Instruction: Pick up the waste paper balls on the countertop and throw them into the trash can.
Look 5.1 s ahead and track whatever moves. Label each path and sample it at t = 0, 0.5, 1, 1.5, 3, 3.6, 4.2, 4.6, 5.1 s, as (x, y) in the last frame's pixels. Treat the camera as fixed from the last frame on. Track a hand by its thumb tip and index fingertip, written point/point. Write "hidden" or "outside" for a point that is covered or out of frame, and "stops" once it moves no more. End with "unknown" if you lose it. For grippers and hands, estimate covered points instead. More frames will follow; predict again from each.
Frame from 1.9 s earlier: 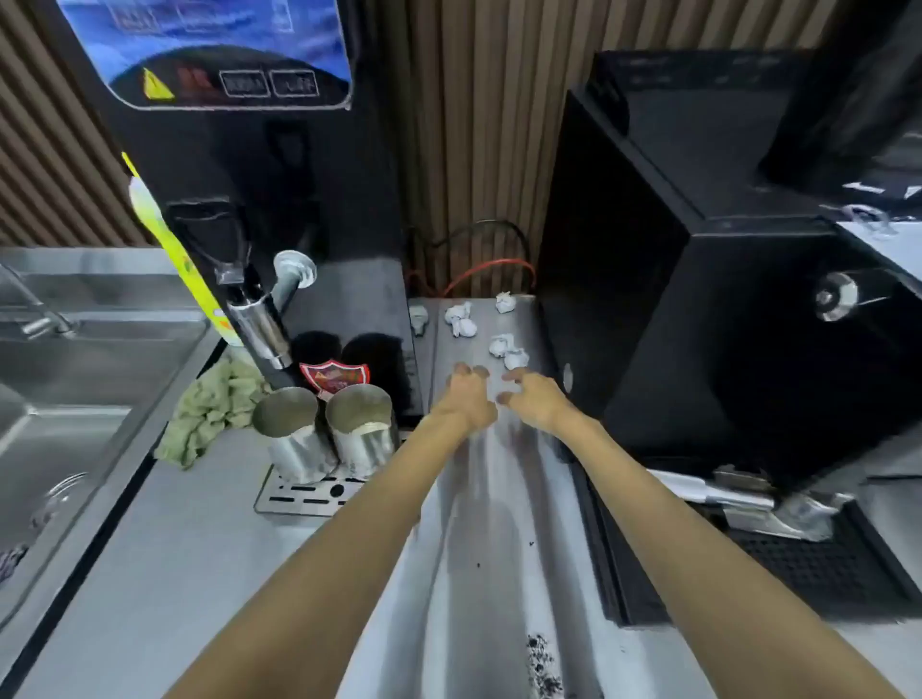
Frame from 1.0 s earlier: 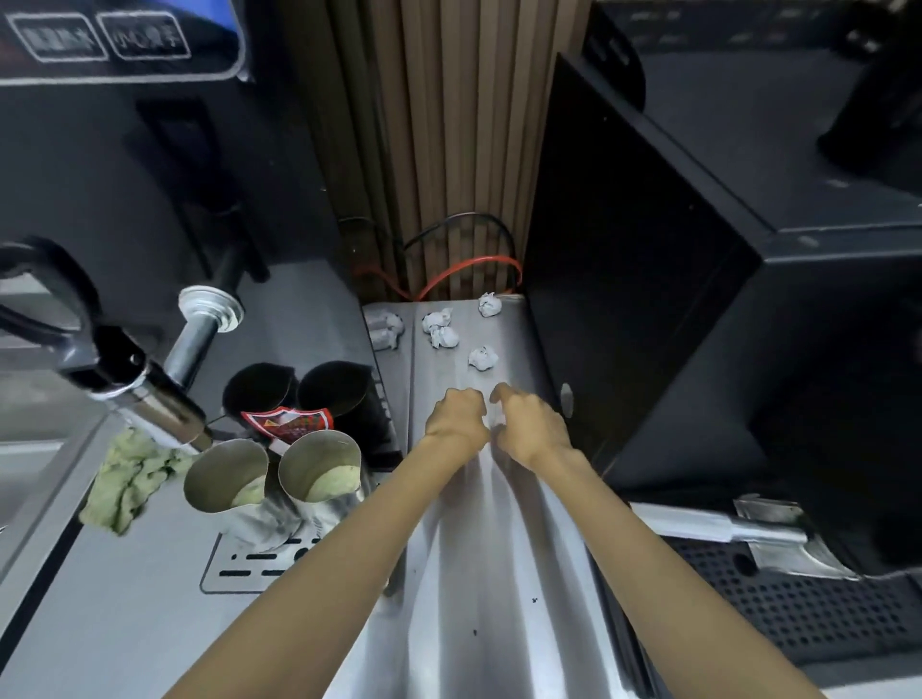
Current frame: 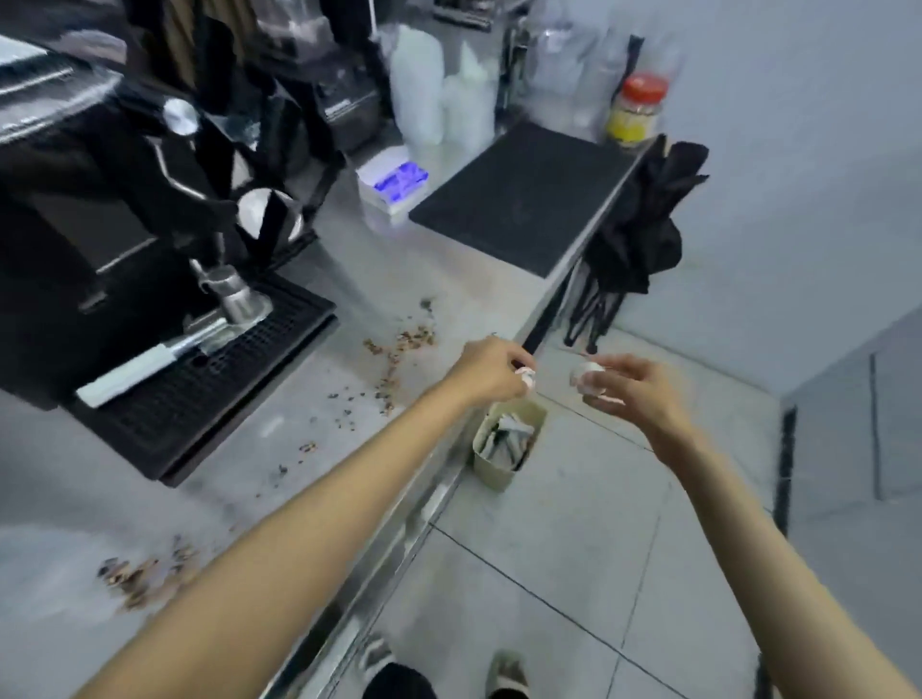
crumpled white paper ball: (526, 378) (533, 414) hidden hidden hidden hidden hidden hidden hidden
crumpled white paper ball: (586, 379) (561, 413) hidden hidden hidden hidden hidden hidden hidden
crumpled white paper ball: hidden hidden hidden hidden hidden hidden (241, 406) (545, 376) (548, 423)
crumpled white paper ball: hidden hidden hidden hidden hidden hidden (184, 426) (528, 386) (528, 420)
left hand: (530, 385)/(536, 361) (532, 415)/(533, 410) (521, 417)/(516, 401) (600, 360)/(592, 352) outside outside (180, 437)/(193, 414) (530, 395)/(528, 383) (528, 424)/(526, 414)
right hand: (584, 378)/(583, 366) (557, 419)/(561, 414) (536, 418)/(539, 409) (609, 333)/(604, 325) outside outside (235, 422)/(233, 403) (535, 387)/(534, 373) (547, 428)/(547, 418)

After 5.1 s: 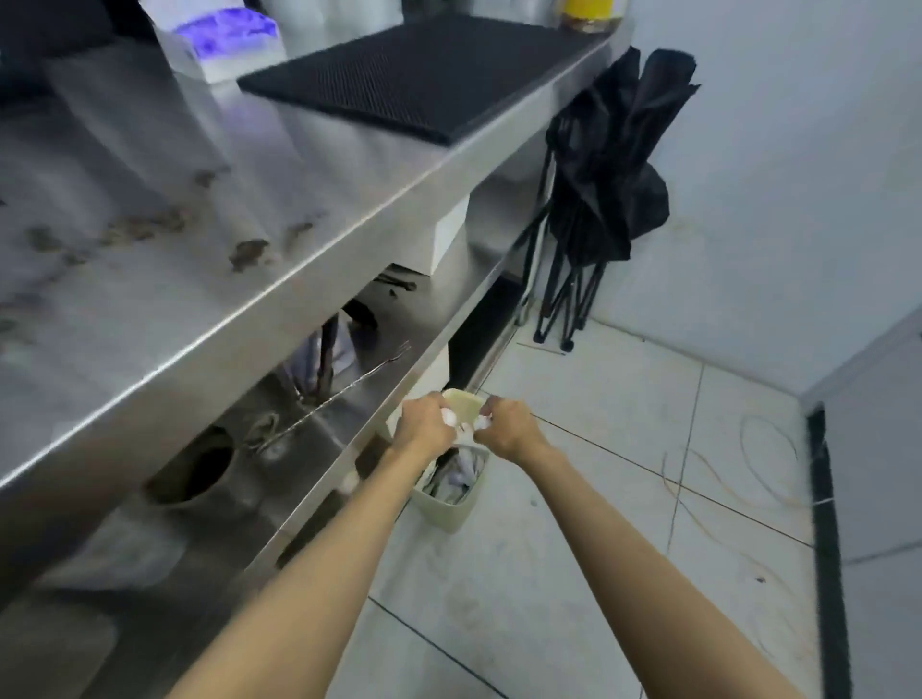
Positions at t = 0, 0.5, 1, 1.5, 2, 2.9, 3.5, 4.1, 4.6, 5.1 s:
crumpled white paper ball: outside outside outside outside outside hidden hidden hidden outside (473, 412)
crumpled white paper ball: outside outside outside outside outside hidden hidden hidden (84, 94) (529, 377)
left hand: (447, 424)/(448, 409) (445, 431)/(442, 408) (507, 170)/(466, 172) unknown
right hand: (480, 430)/(482, 415) (467, 423)/(476, 405) (501, 166)/(493, 149) unknown

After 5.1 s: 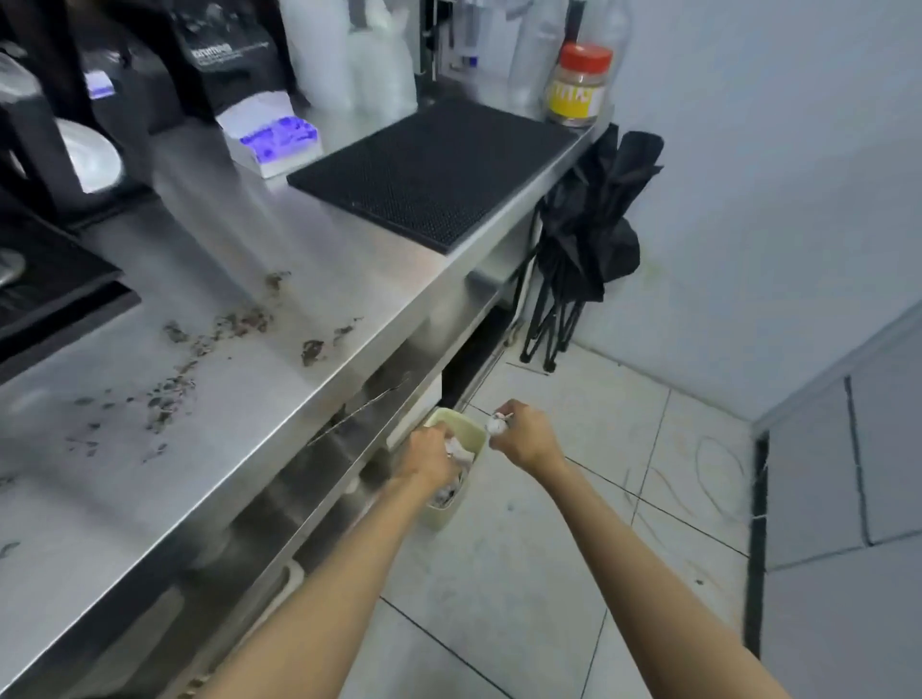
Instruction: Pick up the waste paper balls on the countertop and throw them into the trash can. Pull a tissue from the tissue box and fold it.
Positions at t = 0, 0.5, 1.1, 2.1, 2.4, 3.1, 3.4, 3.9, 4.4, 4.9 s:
white tissue sheet: (255, 112) (255, 112) (255, 112) (255, 112) (255, 112) (264, 104) (253, 32) outside outside outside
left hand: (451, 456)/(451, 431) (434, 451)/(433, 426) (535, 301)/(519, 272) (273, 113)/(248, 108) (269, 132)/(238, 131) (284, 151)/(255, 158) (287, 157)/(237, 157) outside outside outside
right hand: (496, 438)/(499, 420) (455, 448)/(461, 427) (553, 283)/(554, 266) (280, 80)/(273, 71) (263, 94)/(246, 76) (253, 99)/(247, 103) (234, 5)/(235, 12) outside outside outside

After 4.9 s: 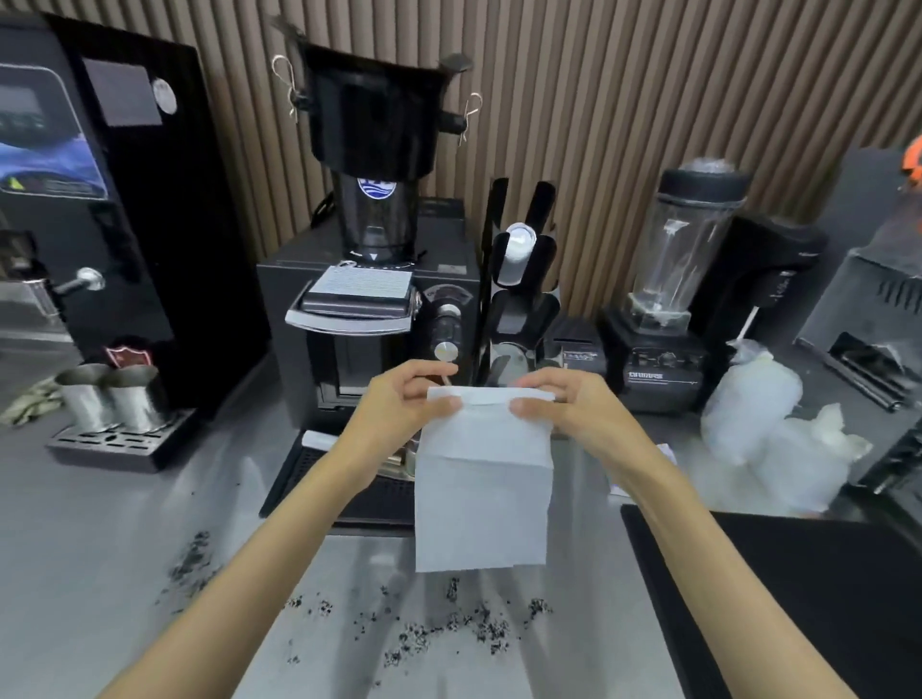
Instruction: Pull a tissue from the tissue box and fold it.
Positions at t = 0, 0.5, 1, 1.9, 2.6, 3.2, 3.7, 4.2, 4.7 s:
white tissue sheet: (484, 476) (291, 437) (138, 366) (106, 351) (146, 355) (153, 380) (149, 364) (164, 371) (158, 354)
left hand: (461, 397)/(465, 369) (287, 394)/(290, 395) (146, 339)/(130, 336) (119, 317)/(135, 319) (165, 341)/(149, 338) (164, 360)/(178, 344) (151, 351)/(169, 350) (170, 357)/(161, 355) (157, 346)/(168, 323)
right hand: (508, 403)/(505, 391) (316, 380)/(315, 391) (174, 337)/(169, 340) (152, 322)/(154, 324) (184, 334)/(179, 333) (193, 354)/(188, 347) (187, 346)/(182, 352) (198, 352)/(197, 352) (189, 351)/(183, 330)

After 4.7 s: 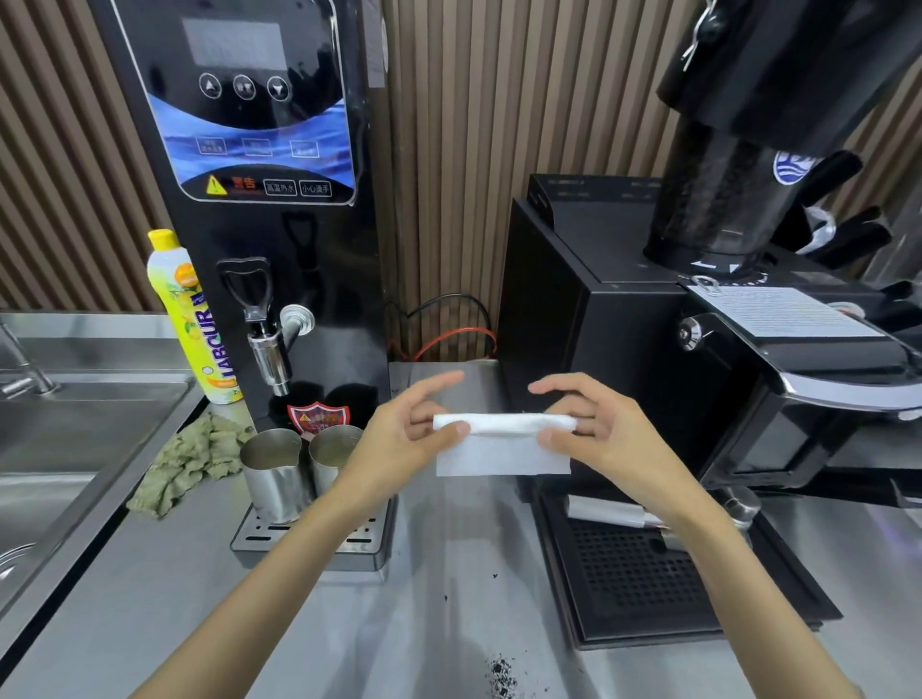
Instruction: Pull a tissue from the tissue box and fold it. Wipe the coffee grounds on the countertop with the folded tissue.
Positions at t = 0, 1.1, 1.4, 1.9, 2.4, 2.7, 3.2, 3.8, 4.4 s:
white tissue sheet: (504, 442) (492, 432) (481, 431) (462, 399) (448, 376) (448, 369) (449, 382) (462, 435) (458, 406)
left hand: (469, 423)/(473, 386) (452, 430)/(463, 427) (444, 426)/(456, 425) (423, 398)/(433, 389) (426, 385)/(426, 368) (429, 371)/(427, 366) (431, 381)/(431, 384) (443, 437)/(440, 438) (442, 403)/(440, 405)
right hand: (535, 431)/(530, 401) (528, 430)/(521, 427) (515, 439)/(507, 433) (476, 394)/(474, 389) (461, 371)/(458, 369) (459, 361)/(457, 358) (464, 377)/(458, 373) (479, 426)/(469, 429) (478, 394)/(469, 397)

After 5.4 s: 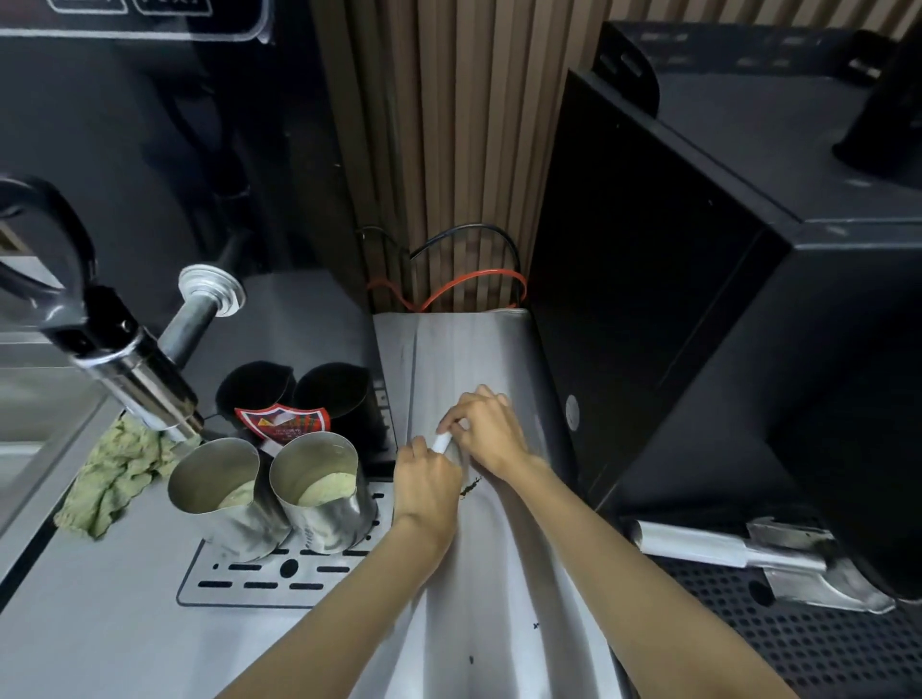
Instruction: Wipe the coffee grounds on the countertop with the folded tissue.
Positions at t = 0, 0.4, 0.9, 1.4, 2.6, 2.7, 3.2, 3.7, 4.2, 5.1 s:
white tissue sheet: (442, 442) (478, 469) (485, 439) (498, 519) outside outside (499, 661) outside outside outside
left hand: (427, 475)/(438, 463) (466, 508)/(472, 499) (455, 448)/(462, 438) (462, 521)/(490, 510) outside/(527, 688) outside/(531, 695) (440, 678)/(483, 637) outside outside outside
right hand: (456, 421)/(438, 429) (496, 441)/(475, 452) (517, 421)/(498, 417) (538, 513)/(527, 505) outside/(555, 690) outside/(557, 696) (543, 640)/(517, 623) outside outside outside

